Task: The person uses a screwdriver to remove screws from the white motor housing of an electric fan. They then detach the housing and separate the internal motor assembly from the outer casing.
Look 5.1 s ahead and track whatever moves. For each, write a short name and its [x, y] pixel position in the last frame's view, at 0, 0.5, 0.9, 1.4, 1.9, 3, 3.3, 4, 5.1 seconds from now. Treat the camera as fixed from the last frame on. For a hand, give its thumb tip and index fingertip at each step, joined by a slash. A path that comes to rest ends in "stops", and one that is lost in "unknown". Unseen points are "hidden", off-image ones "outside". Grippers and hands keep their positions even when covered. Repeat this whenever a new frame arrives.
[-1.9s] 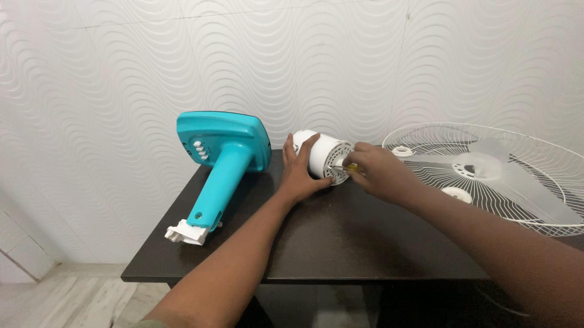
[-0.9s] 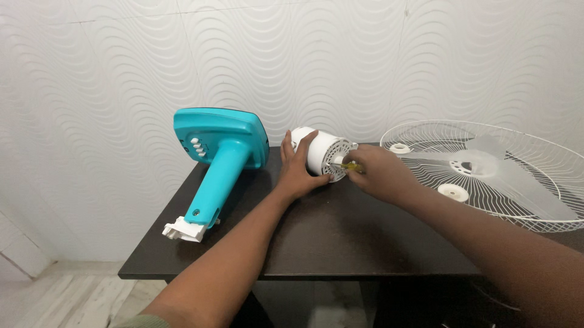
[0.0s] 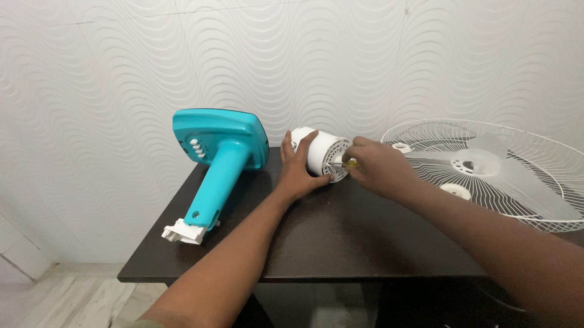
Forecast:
yellow-handled screwdriver: [349, 164] [348, 168] [347, 171] [339, 161] [334, 161] [330, 166] [331, 165] [430, 124] [420, 154]
right hand: [347, 169]/[349, 165] [345, 172]/[345, 167] [355, 174]/[351, 170] [332, 174]/[337, 162] [333, 170]/[341, 162] [330, 173]/[337, 162] [330, 175]/[336, 162] [404, 140]/[405, 136] [405, 170]/[405, 168]

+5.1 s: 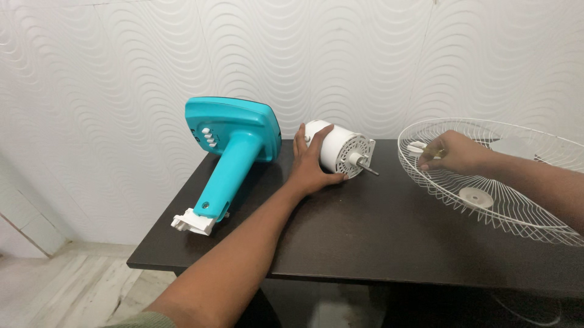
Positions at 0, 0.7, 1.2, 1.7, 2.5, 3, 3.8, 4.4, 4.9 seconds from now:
yellow-handled screwdriver: [440, 153] [437, 156] [443, 163] [439, 167] [442, 152] [384, 168] [379, 161] [381, 159] [390, 161]
round white vented motor cover: [354, 157] [354, 156] [354, 157] [355, 157] [354, 157] [345, 162] [340, 160] [340, 160] [345, 161]
left hand: [344, 182]/[331, 127] [345, 183]/[332, 128] [346, 183]/[332, 128] [345, 182]/[332, 128] [344, 182]/[332, 128] [322, 175]/[331, 131] [337, 156]/[323, 140] [336, 156]/[323, 140] [338, 170]/[318, 161]
right hand: [422, 168]/[422, 166] [426, 169]/[422, 166] [429, 177]/[430, 175] [431, 180]/[430, 180] [431, 163]/[426, 162] [368, 159]/[376, 138] [356, 158]/[365, 151] [357, 160]/[367, 158] [366, 158]/[372, 158]

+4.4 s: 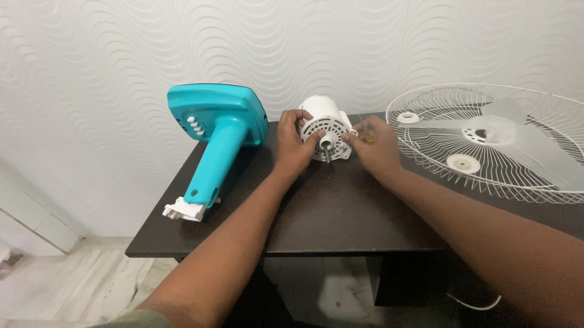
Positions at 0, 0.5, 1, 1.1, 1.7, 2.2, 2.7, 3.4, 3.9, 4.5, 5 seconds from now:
yellow-handled screwdriver: [368, 133] [377, 135] [371, 135] [367, 136] [361, 145] [362, 142] [361, 142] [365, 141] [362, 142] [363, 143] [379, 133]
round white vented motor cover: [327, 138] [332, 139] [326, 134] [329, 134] [330, 132] [334, 138] [337, 138] [338, 138] [335, 140] [336, 140] [343, 134]
left hand: [323, 135]/[308, 120] [326, 149]/[305, 141] [317, 128]/[300, 126] [319, 125]/[302, 123] [322, 125]/[304, 120] [327, 129]/[324, 114] [325, 125]/[326, 114] [324, 127]/[321, 115] [321, 130]/[315, 118] [325, 153]/[308, 143] [328, 168]/[310, 122]
right hand: [344, 137]/[354, 134] [353, 134]/[360, 133] [343, 137]/[358, 142] [339, 141]/[358, 140] [342, 135]/[352, 121] [347, 134]/[354, 121] [348, 135]/[356, 116] [346, 138]/[359, 123] [344, 140]/[358, 127] [350, 136]/[361, 125] [358, 130]/[359, 123]

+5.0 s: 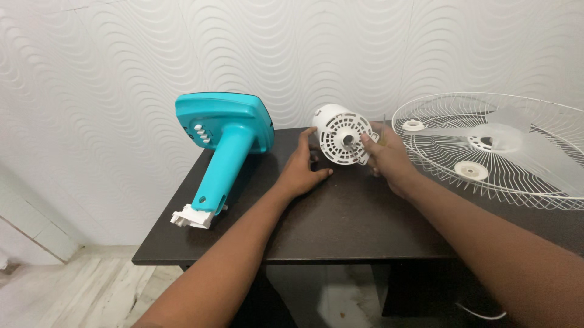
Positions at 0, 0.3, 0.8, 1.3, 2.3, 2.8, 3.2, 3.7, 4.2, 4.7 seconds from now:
yellow-handled screwdriver: [382, 138] [373, 142] [378, 147] [384, 144] [378, 150] [375, 149] [361, 162] [344, 178] [357, 163] [359, 157]
round white vented motor cover: [347, 139] [337, 152] [339, 151] [336, 152] [334, 155] [335, 154] [330, 153] [333, 151] [339, 145] [333, 149]
left hand: [331, 173]/[314, 128] [334, 173]/[311, 119] [324, 170]/[323, 120] [321, 165]/[322, 121] [317, 156]/[321, 120] [318, 146]/[313, 149] [311, 140]/[308, 149] [316, 143]/[312, 149] [319, 147]/[316, 140] [323, 149]/[321, 145]
right hand: [362, 136]/[363, 128] [354, 142]/[351, 134] [352, 146]/[357, 134] [358, 147]/[357, 139] [353, 147]/[350, 134] [354, 144]/[355, 134] [337, 158]/[348, 139] [333, 173]/[337, 166] [345, 162]/[347, 154] [340, 161]/[346, 143]

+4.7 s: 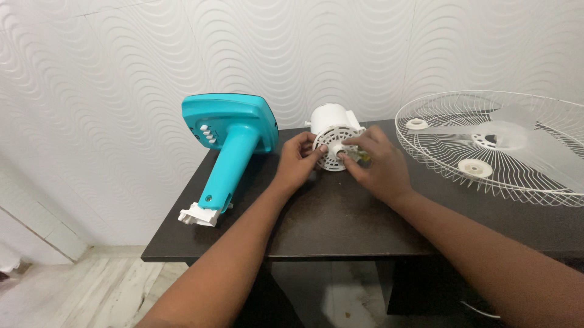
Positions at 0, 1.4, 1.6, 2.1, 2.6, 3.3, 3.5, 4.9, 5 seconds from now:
yellow-handled screwdriver: [362, 156] [479, 126] [493, 138] [380, 157] [368, 156] [374, 155] [380, 147] [387, 145] [388, 145]
white cylindrical motor housing: [332, 121] [335, 123] [334, 123] [332, 123] [328, 130] [324, 141] [327, 145] [340, 147] [342, 146]
round white vented motor cover: [336, 148] [454, 127] [460, 139] stops
grey metal motor assembly with shaft: hidden [339, 143] [339, 143] [335, 143] [343, 142] [342, 151] [353, 149] hidden hidden
left hand: [326, 148]/[325, 144] [318, 148]/[312, 136] [317, 149]/[312, 137] [317, 154]/[310, 151] [323, 148]/[313, 157] [305, 134]/[291, 123] [296, 131]/[291, 130] [323, 161]/[310, 126] [324, 162]/[312, 126]
right hand: [343, 159]/[349, 142] [486, 138]/[492, 131] [476, 154]/[485, 143] [363, 162]/[372, 161] [353, 154]/[363, 165] [360, 148]/[366, 164] [368, 144]/[377, 158] [378, 146]/[376, 144] [378, 145]/[373, 143]

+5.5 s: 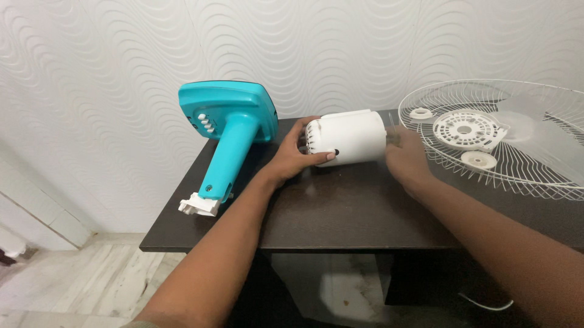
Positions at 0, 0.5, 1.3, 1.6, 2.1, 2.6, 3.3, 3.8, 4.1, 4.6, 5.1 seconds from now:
yellow-handled screwdriver: [395, 133] [387, 139] [383, 142] [388, 136] [384, 138] [378, 142] [368, 150] [365, 153] [366, 156] [367, 153] [372, 153]
white cylindrical motor housing: [346, 138] [340, 138] [338, 142] [337, 140] [334, 139] [331, 137] [320, 135] [316, 136] [317, 138] [307, 136] [298, 130]
left hand: [333, 160]/[319, 118] [328, 155]/[313, 115] [322, 168]/[320, 120] [323, 166]/[319, 119] [322, 167]/[317, 119] [318, 146]/[304, 107] [301, 135]/[291, 108] [295, 138]/[287, 111] [292, 141]/[291, 110] [280, 140]/[283, 116] [269, 130]/[271, 107]
right hand: [388, 148]/[377, 135] [377, 146]/[367, 133] [375, 145]/[370, 131] [371, 140]/[364, 137] [372, 142]/[371, 130] [365, 145]/[365, 130] [363, 160]/[371, 150] [344, 175]/[360, 128] [345, 173]/[360, 127] [350, 166]/[358, 123] [353, 163]/[362, 122]

